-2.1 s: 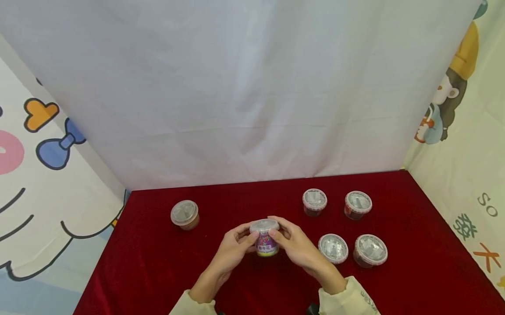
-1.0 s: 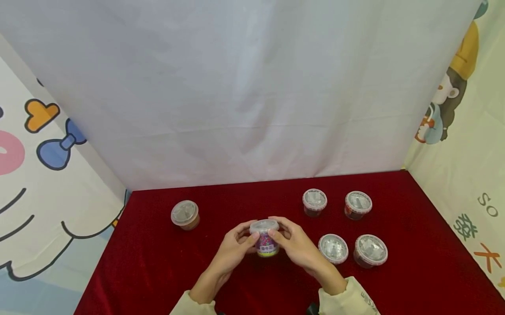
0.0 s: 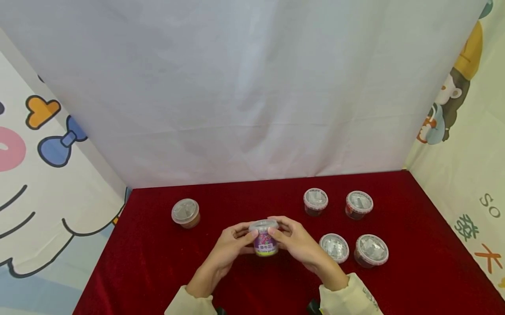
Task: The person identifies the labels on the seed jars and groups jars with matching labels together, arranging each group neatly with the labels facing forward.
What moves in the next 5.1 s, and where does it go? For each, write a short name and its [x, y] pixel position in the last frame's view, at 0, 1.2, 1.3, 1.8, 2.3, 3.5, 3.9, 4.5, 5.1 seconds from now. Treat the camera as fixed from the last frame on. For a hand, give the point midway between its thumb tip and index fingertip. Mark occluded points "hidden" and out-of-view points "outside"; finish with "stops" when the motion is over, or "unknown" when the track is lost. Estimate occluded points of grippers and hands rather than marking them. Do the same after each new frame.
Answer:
purple-labeled seed jar: [264, 238] [256, 236] [253, 235] [232, 239] [210, 246] [177, 262] [176, 264] stops
left hand: [256, 224] [248, 222] [244, 222] [223, 226] [203, 233] [173, 250] [173, 253] [173, 258] [172, 250]
right hand: [265, 219] [257, 217] [253, 217] [232, 221] [211, 229] [180, 249] [179, 253] [178, 260] [184, 255]

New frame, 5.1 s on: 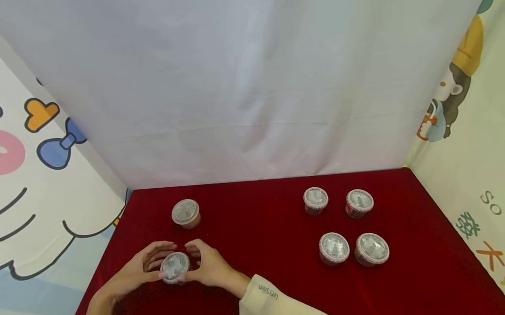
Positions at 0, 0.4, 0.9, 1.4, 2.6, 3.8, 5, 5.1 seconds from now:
left hand: [173, 250] [180, 238] [204, 238] [234, 245] [272, 236] [307, 237] [314, 241] [311, 240]
right hand: [184, 256] [201, 240] [219, 226] [237, 220] [285, 217] [324, 231] [323, 241] [320, 241]

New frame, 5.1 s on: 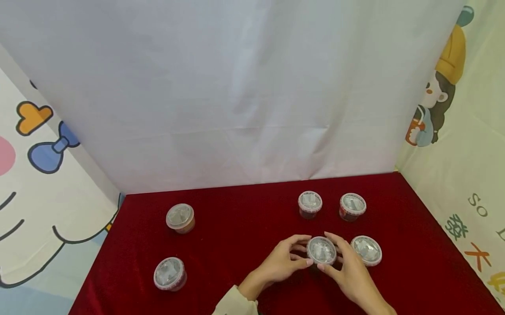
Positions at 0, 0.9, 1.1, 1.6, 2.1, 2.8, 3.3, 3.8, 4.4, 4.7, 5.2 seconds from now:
purple-labeled seed jar: [321, 253] [291, 248] [285, 245] [275, 241] stops
left hand: [306, 243] [280, 235] [275, 232] [266, 228] stops
right hand: [315, 244] [290, 231] [285, 228] [272, 229] [270, 226] stops

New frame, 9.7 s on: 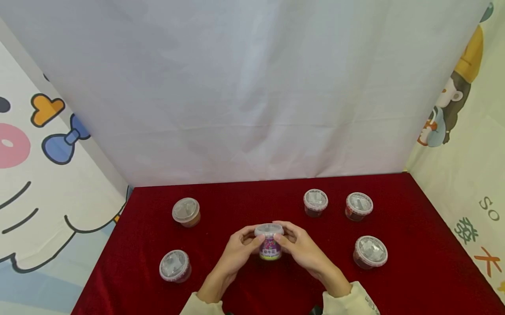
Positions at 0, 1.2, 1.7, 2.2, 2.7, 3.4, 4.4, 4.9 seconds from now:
purple-labeled seed jar: [269, 242] [240, 250] [231, 252] [222, 254] [214, 259] [206, 265] stops
left hand: [261, 226] [234, 235] [225, 237] [219, 244] [212, 252] [204, 261] [239, 242] [267, 235]
right hand: [270, 223] [241, 233] [232, 235] [224, 243] [215, 251] [206, 259] [241, 235] [271, 221]

